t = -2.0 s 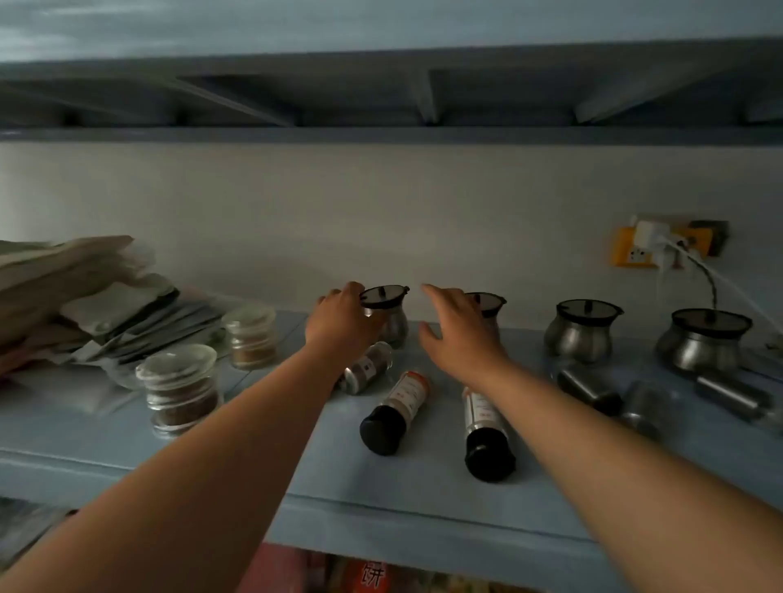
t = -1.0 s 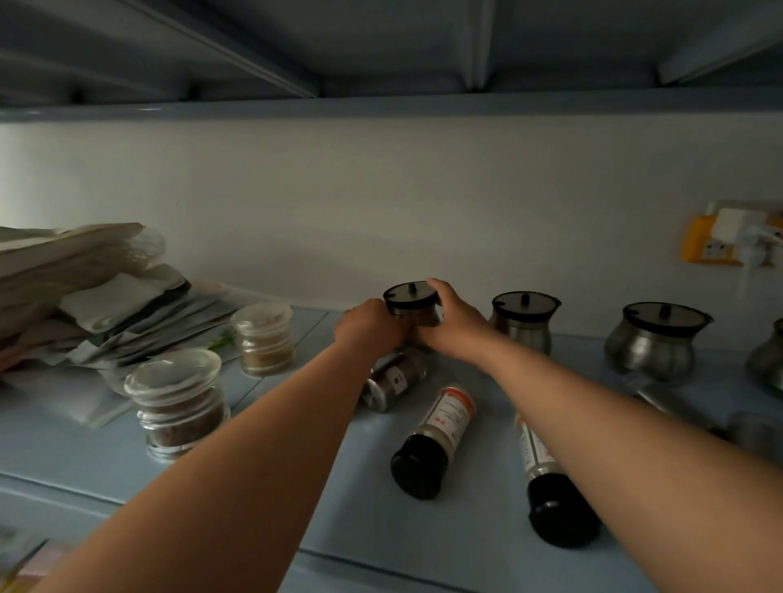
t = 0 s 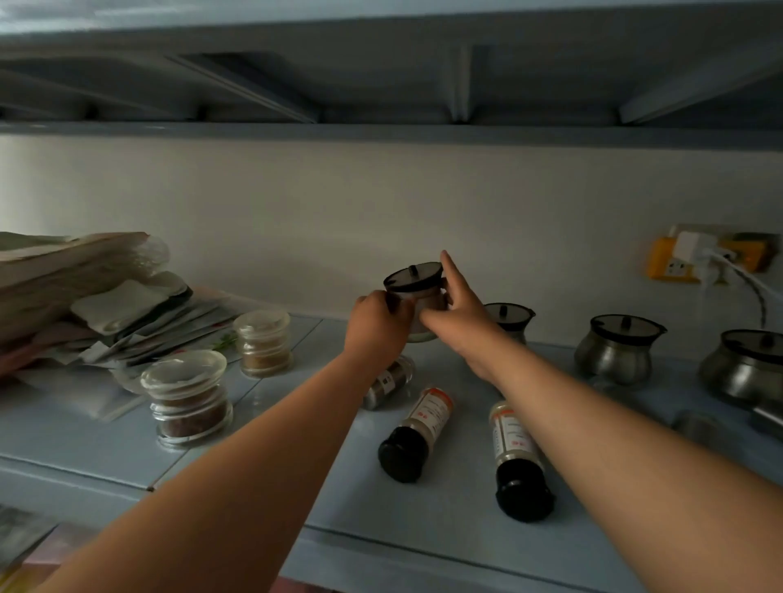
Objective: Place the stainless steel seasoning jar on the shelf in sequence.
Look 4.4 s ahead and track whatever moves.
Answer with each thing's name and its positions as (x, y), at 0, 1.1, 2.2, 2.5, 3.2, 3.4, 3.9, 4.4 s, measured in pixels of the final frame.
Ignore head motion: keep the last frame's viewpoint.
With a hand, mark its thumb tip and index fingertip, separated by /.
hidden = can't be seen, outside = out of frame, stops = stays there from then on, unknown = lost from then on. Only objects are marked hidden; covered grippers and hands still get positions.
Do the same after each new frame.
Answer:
steel seasoning jar with black lid: (416, 300) (467, 348) (527, 295) (553, 285) (483, 292) (451, 288) (425, 271) (398, 294)
left hand: (407, 296)/(399, 315) (442, 369)/(444, 329) (572, 393)/(437, 271) (498, 401)/(423, 265) (462, 382)/(391, 281) (425, 349)/(370, 280) (403, 299)/(407, 297) (380, 311)/(374, 311)
right hand: (415, 306)/(442, 247) (396, 381)/(531, 240) (587, 427)/(609, 261) (610, 427)/(598, 247) (492, 394)/(525, 283) (446, 361)/(487, 269) (406, 311)/(444, 270) (378, 319)/(409, 296)

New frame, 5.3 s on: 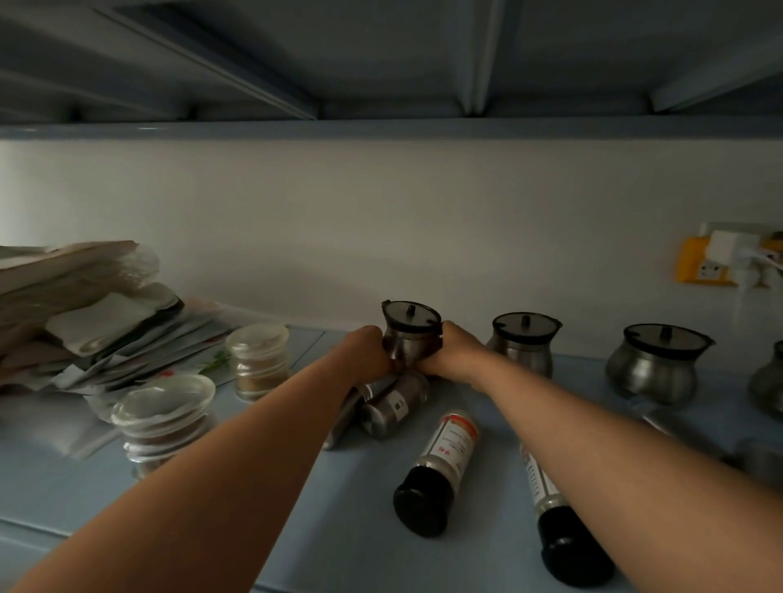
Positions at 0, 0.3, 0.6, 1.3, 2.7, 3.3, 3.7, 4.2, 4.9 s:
steel seasoning jar with black lid: (524, 345) (524, 345) (524, 345) (524, 345) (609, 336) outside outside outside outside
left hand: (398, 358)/(379, 350) (394, 355)/(374, 344) (389, 349)/(374, 333) (514, 331)/(494, 315) (562, 292)/(588, 335) (729, 435)/(711, 350) outside outside/(625, 279) (728, 407)/(720, 362)
right hand: (396, 364)/(407, 352) (398, 366)/(406, 355) (424, 356)/(450, 320) (522, 332)/(552, 307) (580, 317)/(642, 260) (755, 445)/outside unknown

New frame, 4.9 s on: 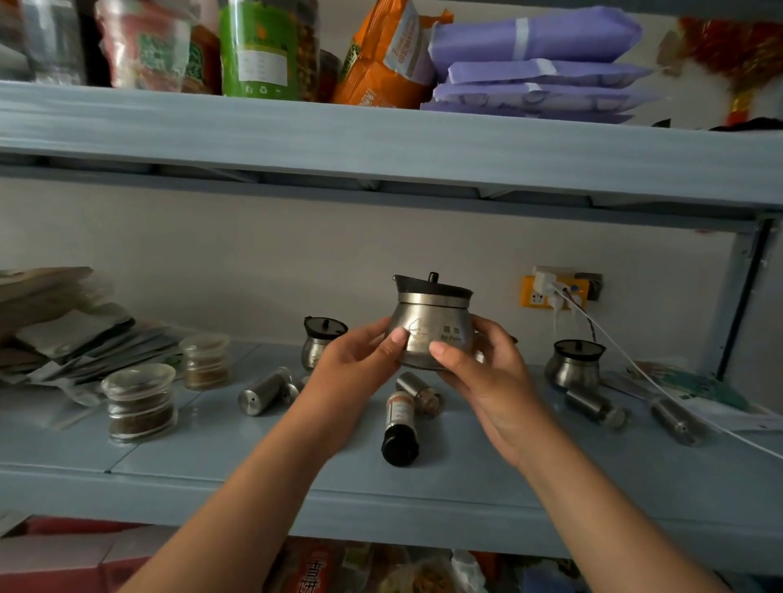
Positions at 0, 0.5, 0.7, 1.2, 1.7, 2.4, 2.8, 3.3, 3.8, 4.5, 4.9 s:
steel seasoning jar with black lid: (431, 323) (426, 318) (419, 324) (407, 341) (405, 347) stops
steel seasoning jar with black lid: (494, 348) (494, 348) (494, 348) (494, 348) (494, 348) (494, 348) (494, 348) (494, 348) (502, 353) (518, 328) (525, 345)
left hand: (410, 337)/(424, 326) (409, 329)/(421, 321) (405, 335)/(413, 332) (390, 352)/(397, 348) (388, 359)/(391, 354) (396, 362)/(380, 361) (409, 332)/(409, 341) (475, 319)/(466, 332) (493, 312)/(480, 318) (491, 281)/(488, 271) (484, 314)/(481, 295)
right hand: (431, 353)/(447, 314) (412, 337)/(434, 309) (406, 338)/(428, 315) (394, 353)/(416, 339) (390, 370)/(398, 351) (409, 370)/(429, 342) (452, 345)/(461, 328) (491, 356)/(504, 333) (483, 359)/(495, 331) (486, 338)/(531, 296) (499, 340)/(565, 289)

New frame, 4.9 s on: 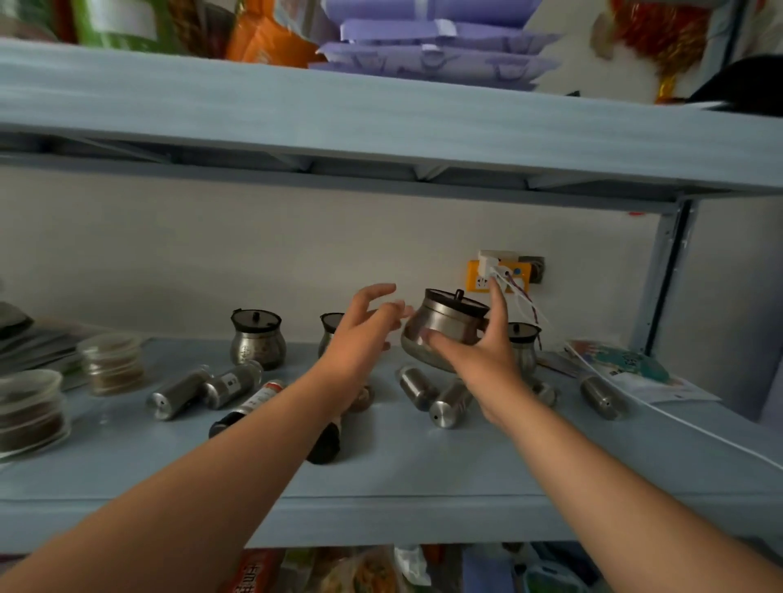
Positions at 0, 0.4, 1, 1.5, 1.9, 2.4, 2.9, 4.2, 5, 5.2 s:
steel seasoning jar with black lid: (443, 330) (435, 328) (421, 303) (421, 318) (444, 311) (444, 306) (439, 323) (436, 342) (427, 336) (427, 336)
left hand: (402, 299)/(402, 279) (417, 341)/(418, 333) (414, 331)/(389, 295) (417, 346)/(411, 317) (447, 335)/(425, 309) (437, 323)/(432, 322) (427, 339)/(429, 333) (429, 357)/(420, 356) (477, 340)/(478, 327) (479, 345)/(478, 332)
right hand: (420, 327)/(488, 271) (429, 338)/(475, 274) (417, 338)/(444, 305) (435, 337)/(444, 310) (445, 350)/(466, 313) (438, 321)/(454, 306) (431, 336)/(454, 317) (438, 360)/(443, 342) (507, 342)/(527, 323) (494, 344)/(516, 330)

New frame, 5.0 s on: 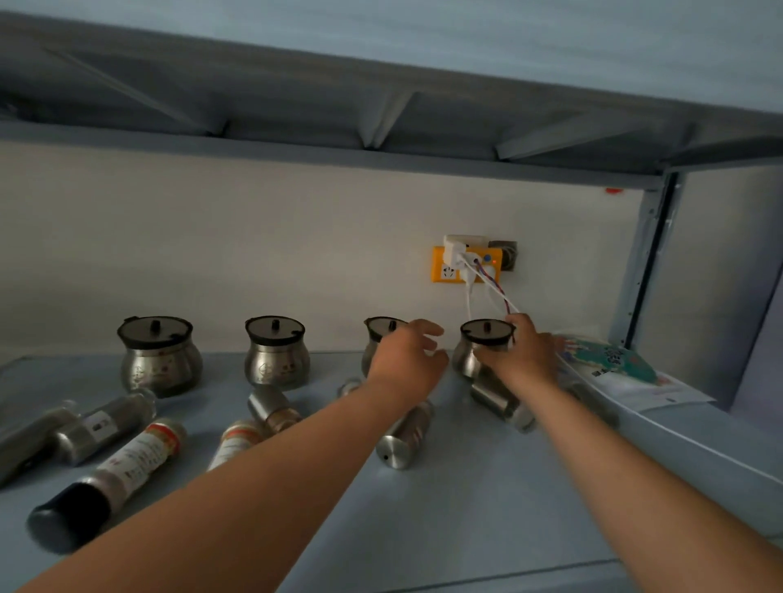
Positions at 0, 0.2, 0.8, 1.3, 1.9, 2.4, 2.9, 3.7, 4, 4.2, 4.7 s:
steel seasoning jar with black lid: (482, 348) (479, 346) (479, 339) (449, 334) (364, 406) (380, 369) (439, 364) (487, 317) (478, 319) (479, 331) (475, 346)
left hand: (440, 348)/(440, 330) (442, 355)/(442, 337) (433, 350)/(436, 334) (414, 325)/(406, 305) (367, 386)/(395, 368) (378, 374)/(356, 322) (432, 391)/(410, 346) (483, 345)/(475, 321) (479, 342)/(474, 332) (474, 350)/(476, 342) (474, 367)/(469, 358)
right hand: (477, 346)/(500, 321) (462, 348)/(488, 329) (465, 332)/(490, 319) (428, 322)/(466, 278) (414, 339)/(426, 271) (409, 401)/(446, 314) (412, 421)/(454, 337) (442, 338)/(479, 310) (446, 343)/(474, 313) (456, 360)/(479, 325) (465, 367)/(492, 346)

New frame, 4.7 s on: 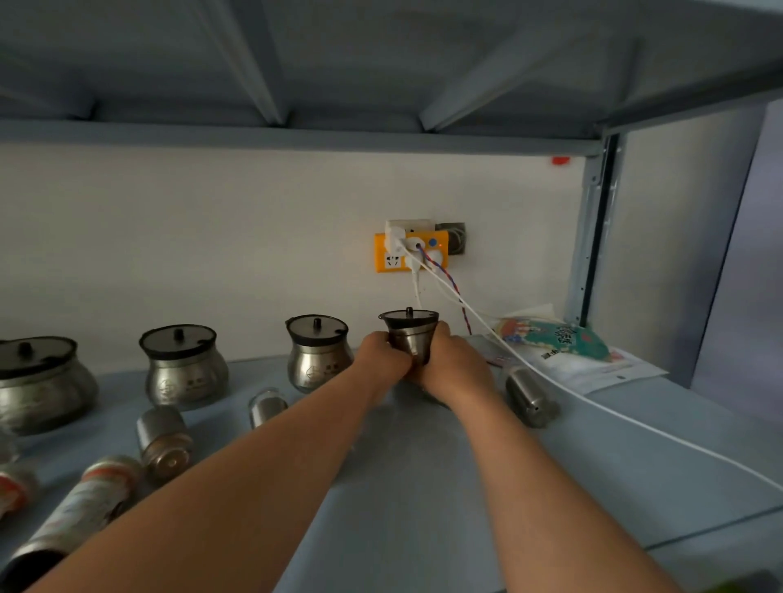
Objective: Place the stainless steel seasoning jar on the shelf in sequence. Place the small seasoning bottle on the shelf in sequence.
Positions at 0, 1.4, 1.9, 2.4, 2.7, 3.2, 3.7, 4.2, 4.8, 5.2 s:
left hand: (410, 362)/(408, 352) (388, 362)/(379, 342) (163, 360)/(173, 341) outside outside outside outside outside outside outside
right hand: (400, 363)/(432, 337) (435, 372)/(440, 377) (254, 377)/(244, 353) outside outside outside outside outside outside outside

